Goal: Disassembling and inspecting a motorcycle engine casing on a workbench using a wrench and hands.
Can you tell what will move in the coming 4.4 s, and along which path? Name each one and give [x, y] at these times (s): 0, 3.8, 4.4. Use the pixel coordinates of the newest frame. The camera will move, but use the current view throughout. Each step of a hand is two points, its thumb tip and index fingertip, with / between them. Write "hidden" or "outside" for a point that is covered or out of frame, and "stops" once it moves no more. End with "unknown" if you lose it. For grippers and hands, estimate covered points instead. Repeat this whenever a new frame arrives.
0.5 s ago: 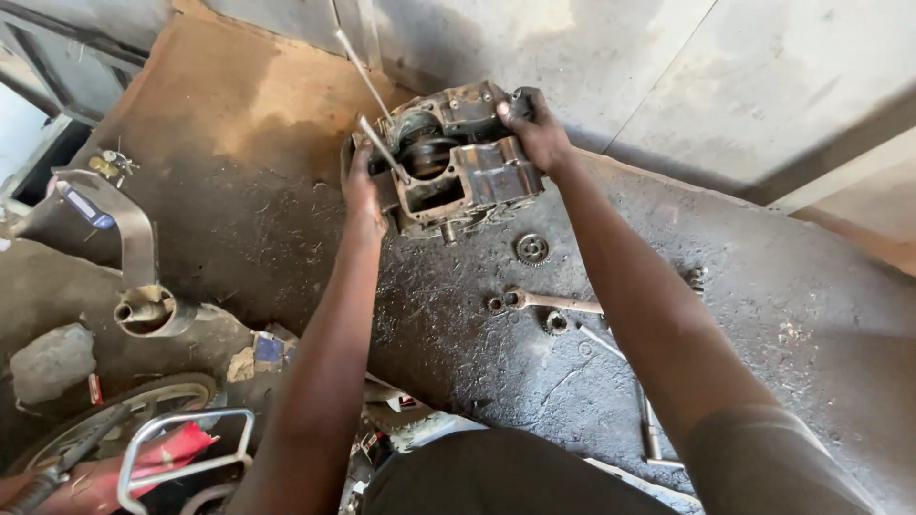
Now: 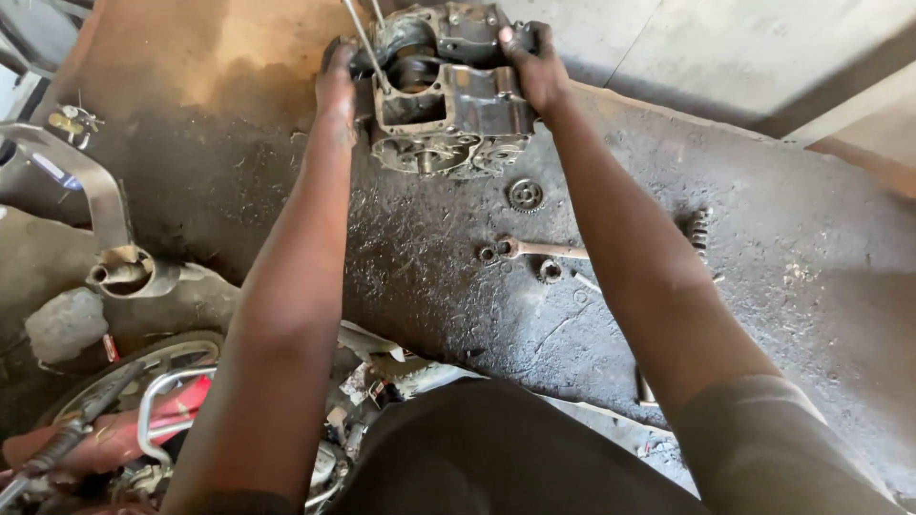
grey crankcase half with round bore: [437, 34] [441, 66] [420, 85]
crankcase half with crankshaft and gears: [449, 120] [452, 148] [429, 172]
left hand: [352, 46]/[351, 56] [379, 84]/[348, 35] [296, 193]/[261, 167]
right hand: [504, 31]/[520, 32] [492, 63]/[507, 75] [464, 89]/[502, 66]

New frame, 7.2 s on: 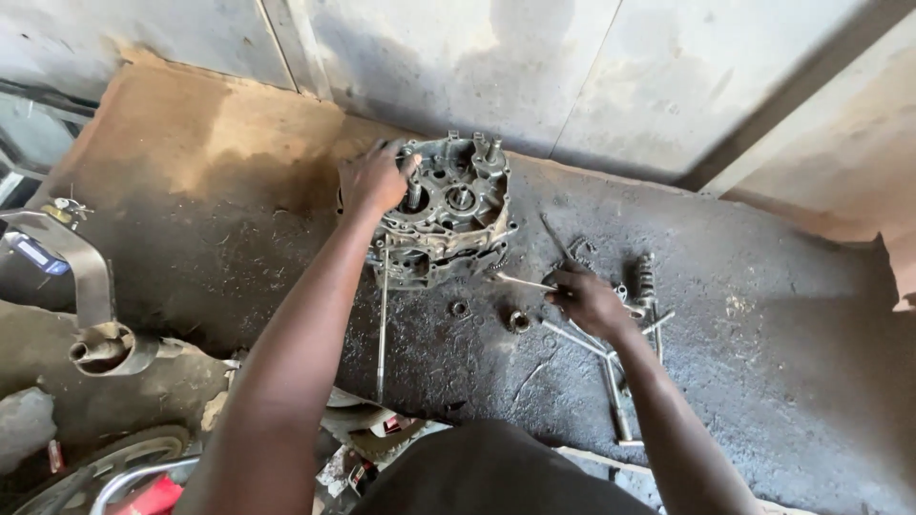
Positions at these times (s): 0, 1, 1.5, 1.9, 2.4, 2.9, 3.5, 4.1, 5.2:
large combination wrench: [558, 289] [509, 106] [525, 116] [470, 117] [464, 124] [477, 63] [500, 62] [523, 110] [460, 120]
right hand: [547, 296]/[546, 292] [493, 78]/[495, 113] [513, 81]/[517, 124] [449, 93]/[464, 132] [445, 105]/[463, 145] [469, 10]/[480, 71] [484, 23]/[490, 77] [505, 86]/[518, 125] [451, 40]/[458, 95]

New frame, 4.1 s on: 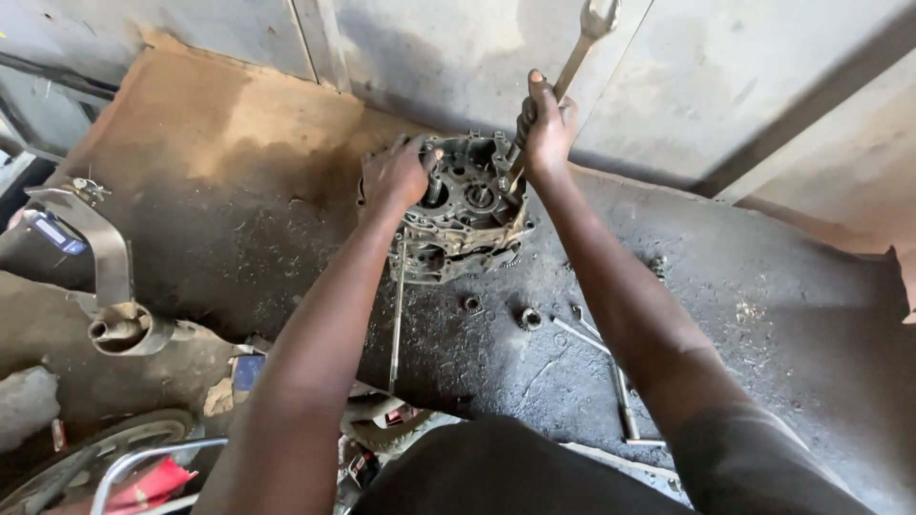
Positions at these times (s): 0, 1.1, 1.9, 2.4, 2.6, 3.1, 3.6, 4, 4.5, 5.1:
large combination wrench: [554, 100] [499, 102] [478, 115] [585, 303] [582, 292] stops
left hand: [440, 149]/[423, 134] [435, 144]/[423, 131] [420, 145]/[404, 132] [430, 155]/[412, 137] [415, 141]/[393, 132] [386, 182]/[355, 178] [383, 164]/[359, 160] [370, 164]/[345, 154] [365, 167]/[338, 159] [371, 161]/[347, 157]
right hand: [534, 75]/[545, 115] [493, 24]/[494, 81] [459, 78]/[472, 131] [552, 298]/[549, 293] [547, 296]/[545, 284] [530, 142]/[517, 158] [527, 148]/[521, 148] [528, 156]/[511, 162] [528, 149]/[513, 157] [539, 129]/[512, 143]

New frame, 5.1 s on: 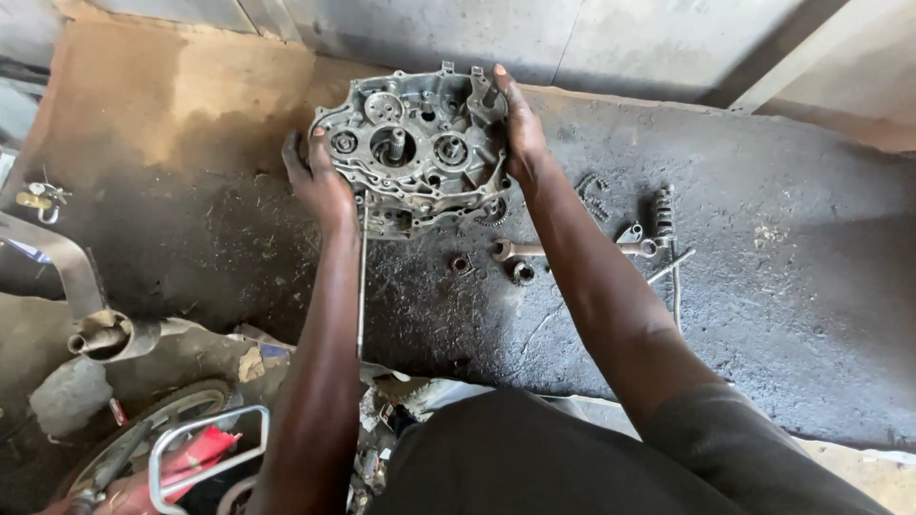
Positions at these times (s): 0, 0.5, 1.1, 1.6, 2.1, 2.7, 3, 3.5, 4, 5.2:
grey crankcase half with round bore: [412, 143] [405, 144] [408, 138] [406, 139] [410, 110] [412, 112] [415, 112] [421, 85] [417, 99] [701, 92]
left hand: [318, 133]/[294, 130] [316, 129]/[304, 132] [315, 117]/[302, 114] [309, 113]/[291, 112] [299, 97]/[292, 86] [315, 92]/[305, 91] [309, 85]/[296, 79] [257, 86]/[253, 34] [455, 194]/[411, 161] [456, 148]/[433, 137]
right hand: [499, 70]/[477, 88] [479, 110]/[490, 124] [482, 107]/[492, 134] [497, 111]/[495, 131] [513, 79]/[499, 95] [496, 76]/[499, 103] [492, 84]/[496, 107] [517, 88]/[491, 96] [514, 103]/[489, 107] [693, 43]/[742, 8]

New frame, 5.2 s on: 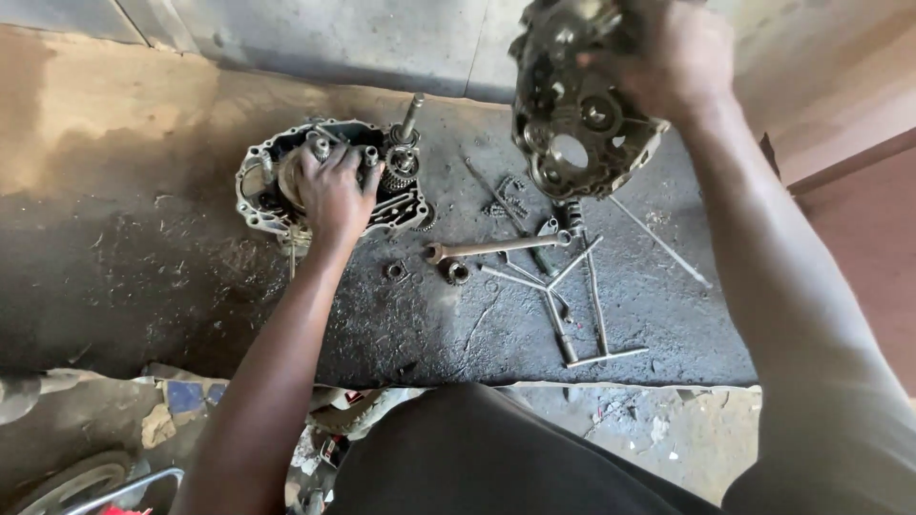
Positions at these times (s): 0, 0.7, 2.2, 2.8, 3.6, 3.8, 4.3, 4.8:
grey crankcase half with round bore: [590, 100] [451, 83] [424, 83] stops
left hand: [382, 159]/[357, 150] [375, 159]/[357, 151] [383, 152]/[366, 153] [382, 156]/[369, 148] [374, 159]/[373, 149] [372, 154]/[369, 141] [372, 140]/[371, 126] [390, 181]/[388, 166]
right hand: [578, 60]/[611, 32] [414, 45]/[404, 23] [397, 171]/[393, 148] [378, 203]/[373, 192] [333, 289]/[333, 277] [359, 289]/[359, 284] [424, 248]/[419, 242] [429, 252]/[424, 244]

